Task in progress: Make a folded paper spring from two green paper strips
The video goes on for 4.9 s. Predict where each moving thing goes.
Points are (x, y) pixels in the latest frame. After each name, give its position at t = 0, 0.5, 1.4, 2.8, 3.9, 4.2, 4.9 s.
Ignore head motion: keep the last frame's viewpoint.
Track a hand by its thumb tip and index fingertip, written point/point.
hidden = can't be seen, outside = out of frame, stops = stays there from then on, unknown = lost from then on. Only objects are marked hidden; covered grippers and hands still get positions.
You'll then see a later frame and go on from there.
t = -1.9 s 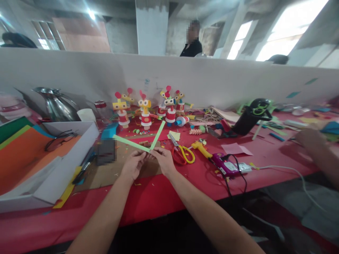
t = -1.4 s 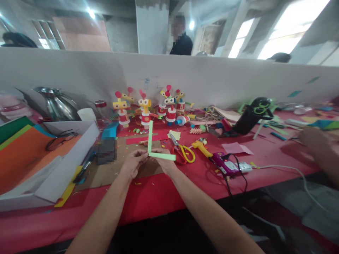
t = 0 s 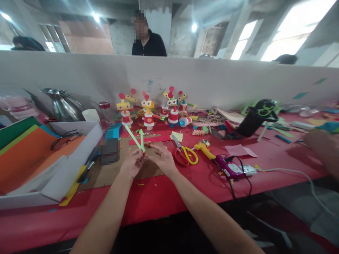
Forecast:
green paper strips folded into a spring: (143, 149) (150, 150) (152, 152) (150, 150) (148, 152) (148, 151) (150, 150)
left hand: (145, 151)/(141, 152) (151, 152)/(150, 151) (150, 154)/(147, 151) (150, 151)/(149, 150) (151, 153)/(148, 155) (151, 152)/(149, 152) (150, 152)/(148, 151)
right hand: (150, 156)/(150, 146) (152, 152)/(150, 153) (154, 151)/(152, 153) (152, 152)/(151, 152) (151, 153)/(151, 154) (154, 150)/(152, 152) (151, 153)/(150, 152)

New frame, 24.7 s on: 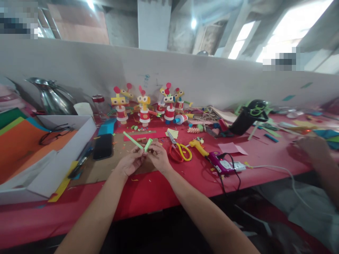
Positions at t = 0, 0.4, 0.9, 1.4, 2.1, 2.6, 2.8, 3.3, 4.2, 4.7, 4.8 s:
right hand: (144, 152)/(143, 151) (146, 150)/(144, 149) (149, 149)/(149, 151) (149, 147)/(147, 148) (148, 149)/(147, 148) (148, 149)/(146, 148) (147, 150)/(146, 147) (147, 147)/(146, 143) (147, 149)/(146, 148) (144, 153)/(146, 145) (145, 151)/(147, 144)

